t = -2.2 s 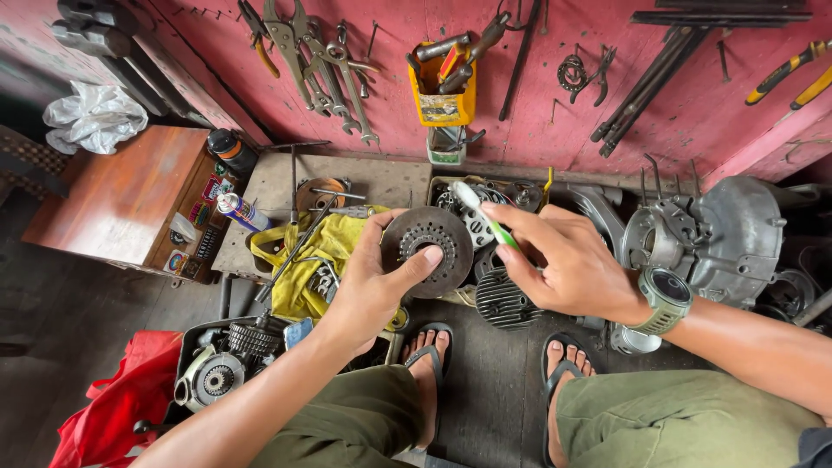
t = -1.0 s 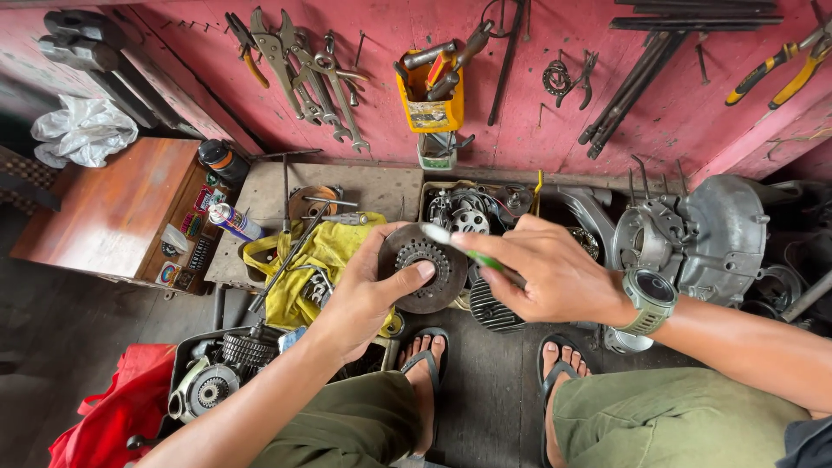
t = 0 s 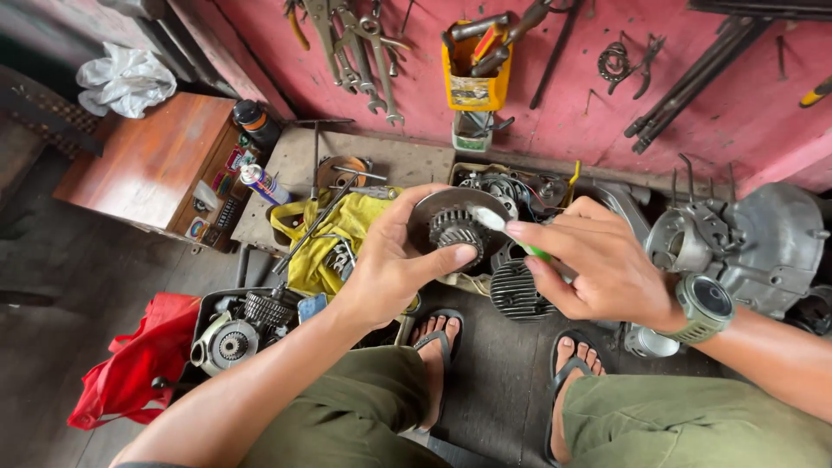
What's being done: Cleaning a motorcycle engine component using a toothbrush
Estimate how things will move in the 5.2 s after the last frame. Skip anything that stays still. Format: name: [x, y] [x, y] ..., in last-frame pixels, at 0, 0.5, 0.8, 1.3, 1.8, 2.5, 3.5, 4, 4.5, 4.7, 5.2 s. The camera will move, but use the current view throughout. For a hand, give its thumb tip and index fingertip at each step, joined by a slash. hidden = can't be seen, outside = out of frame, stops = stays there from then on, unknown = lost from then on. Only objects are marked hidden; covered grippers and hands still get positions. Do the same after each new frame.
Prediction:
round metal clutch plate with gear: [458, 230] [455, 230] [452, 235] [448, 233] [454, 234] [453, 239] [464, 253] [461, 255] [457, 252] stops
green and white toothbrush: [534, 250] [547, 228] [544, 237] [536, 233] [532, 223] [541, 217] [525, 226] [530, 224] [537, 211] [526, 218] [554, 207]
left hand: [472, 251]/[451, 185] [468, 253]/[453, 197] [468, 257]/[455, 199] [466, 255]/[457, 194] [471, 257]/[457, 198] [472, 261]/[457, 204] [483, 275]/[456, 223] [481, 278]/[463, 224] [480, 274]/[458, 218] [480, 274]/[460, 219] [478, 270]/[455, 214]
right hand: [529, 256]/[508, 225] [545, 235]/[529, 205] [546, 246]/[530, 225] [540, 239]/[515, 220] [532, 236]/[517, 213] [545, 224]/[529, 207] [537, 233]/[508, 219] [545, 229]/[515, 217] [550, 212]/[529, 199] [536, 224]/[515, 210] [555, 213]/[547, 192]

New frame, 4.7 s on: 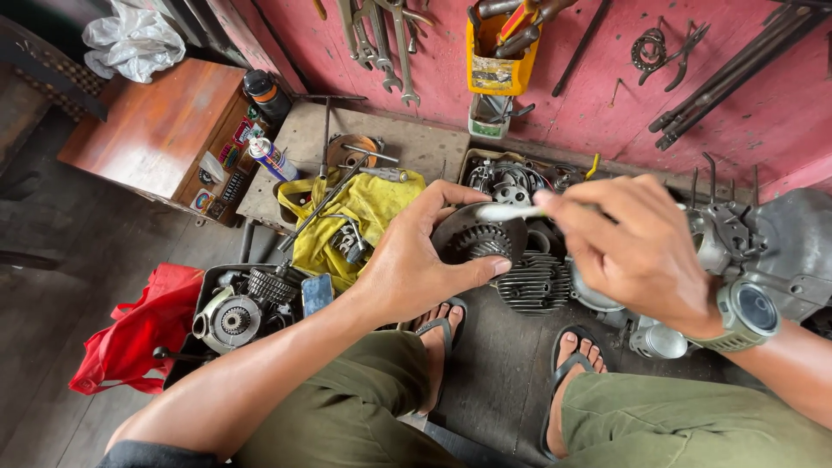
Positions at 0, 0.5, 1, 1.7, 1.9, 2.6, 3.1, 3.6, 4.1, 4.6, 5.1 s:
round metal clutch plate with gear: [478, 241] [477, 235] [479, 238] [475, 240] [476, 240] [481, 242] [491, 244] [472, 222] [473, 224] [480, 233] [480, 234]
green and white toothbrush: [553, 209] [585, 199] [540, 217] [538, 218] [535, 220] [585, 192] [584, 186] [591, 190] [571, 210] [555, 219] [554, 219]
left hand: [501, 264]/[484, 206] [499, 261]/[478, 200] [500, 264]/[483, 207] [495, 262]/[478, 209] [496, 261]/[479, 208] [498, 264]/[483, 207] [493, 243]/[490, 211] [464, 202]/[472, 192] [453, 197]/[509, 205] [460, 197]/[516, 210] [459, 196]/[517, 215]
right hand: [563, 216]/[543, 200] [585, 206]/[579, 183] [552, 228]/[533, 211] [548, 228]/[534, 218] [549, 233]/[527, 215] [587, 201]/[583, 179] [587, 201]/[586, 175] [594, 202]/[595, 177] [569, 216]/[560, 200] [559, 228]/[548, 212] [567, 232]/[546, 209]

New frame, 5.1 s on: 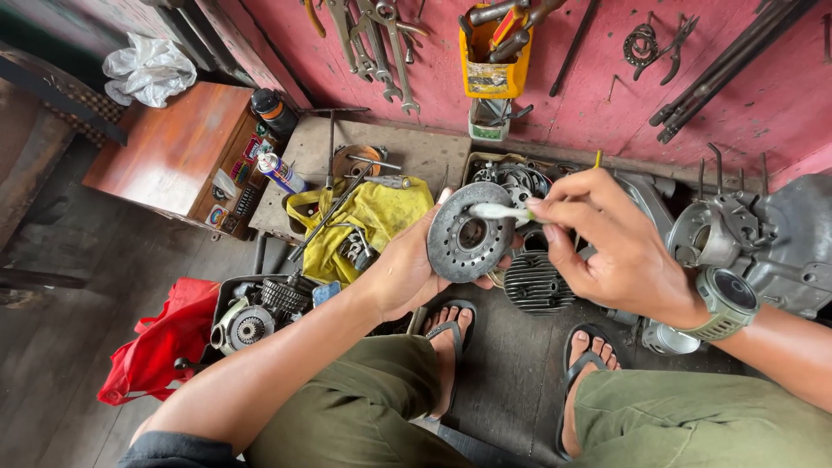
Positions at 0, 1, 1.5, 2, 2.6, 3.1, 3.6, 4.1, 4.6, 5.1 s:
round metal clutch plate with gear: [471, 233] [463, 225] [457, 218] [455, 230] [445, 215] [439, 207] [447, 215] [454, 222] stops
green and white toothbrush: [541, 214] [525, 233] [519, 245] [523, 251] [521, 243] [540, 210] [538, 217] [555, 198] [545, 213] [553, 206]
left hand: [447, 197]/[507, 213] [423, 187]/[486, 204] [418, 182]/[484, 196] [422, 218]/[472, 198] [400, 182]/[480, 192] [384, 173]/[462, 172] [397, 174]/[474, 180] [405, 183]/[477, 196] stops
right hand: [555, 226]/[531, 205] [538, 239]/[513, 225] [524, 255]/[503, 243] [526, 256]/[522, 254] [535, 249]/[512, 242] [549, 219]/[534, 205] [541, 225]/[527, 210] [553, 202]/[535, 193] [541, 214]/[524, 208] [550, 207]/[531, 198]

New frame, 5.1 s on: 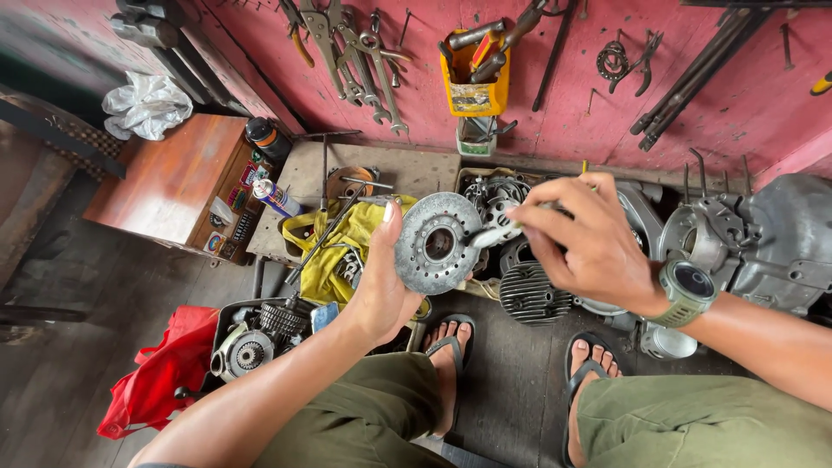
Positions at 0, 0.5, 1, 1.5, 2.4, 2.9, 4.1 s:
green and white toothbrush: [530, 221] [520, 233] [519, 236] [526, 227] [522, 238] [540, 222] [530, 229]
left hand: [389, 207]/[461, 219] [401, 223]/[446, 193] [394, 225]/[440, 196] [404, 228]/[448, 198] [407, 222]/[462, 203] [405, 224]/[459, 204] [399, 228]/[443, 208]
right hand: [529, 222]/[509, 215] [514, 238]/[503, 234] [518, 243]/[503, 239] [519, 232]/[508, 228] [514, 244]/[502, 244] [527, 228]/[514, 220] [515, 239]/[500, 229]

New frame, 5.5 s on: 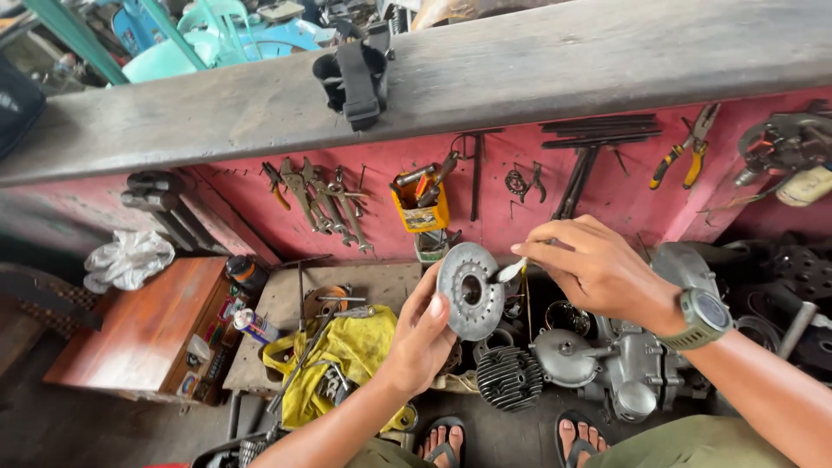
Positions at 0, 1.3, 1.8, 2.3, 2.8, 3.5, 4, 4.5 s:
round metal clutch plate with gear: [471, 290] [472, 303] [469, 304] [472, 305] [476, 305] [475, 305] stops
green and white toothbrush: [536, 254] [536, 270] [529, 284] stops
left hand: [443, 301]/[462, 260] [438, 291]/[467, 272] [432, 286]/[464, 270] [439, 292]/[467, 276] [445, 288]/[477, 280] [447, 293]/[472, 275] [448, 292]/[474, 275] [439, 291]/[469, 273]
right hand: [544, 258]/[517, 248] [538, 279]/[509, 264] [533, 291]/[504, 279] [525, 295]/[503, 286] [529, 291]/[507, 282] [527, 290]/[513, 287] [525, 293]/[509, 289] [530, 288]/[510, 284]

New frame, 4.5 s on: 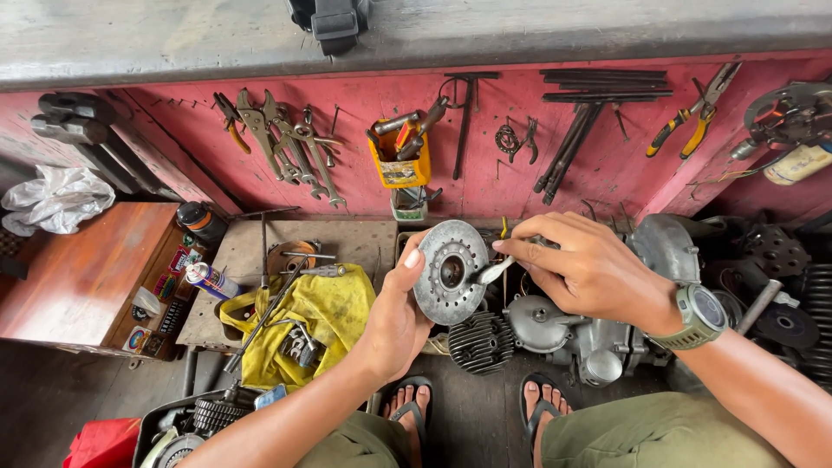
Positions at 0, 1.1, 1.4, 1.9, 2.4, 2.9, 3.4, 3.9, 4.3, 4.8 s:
green and white toothbrush: [523, 252] [517, 257] [518, 255] [512, 265] [521, 258] [518, 253] [516, 261] stops
left hand: [418, 254]/[453, 234] [415, 248]/[455, 230] [423, 248]/[461, 235] [428, 243]/[473, 237] [431, 246]/[475, 239] [427, 244]/[473, 239] [413, 239]/[461, 235] [416, 243]/[468, 240] [412, 241]/[460, 235] [421, 242]/[468, 240]
right hand: [523, 256]/[499, 250] [518, 260]/[505, 261] [522, 256]/[505, 254] [516, 274]/[504, 281] [524, 268]/[510, 274] [520, 262]/[507, 267] [517, 265]/[506, 273] [518, 264]/[502, 265] [517, 273]/[507, 277] [516, 268]/[507, 270]

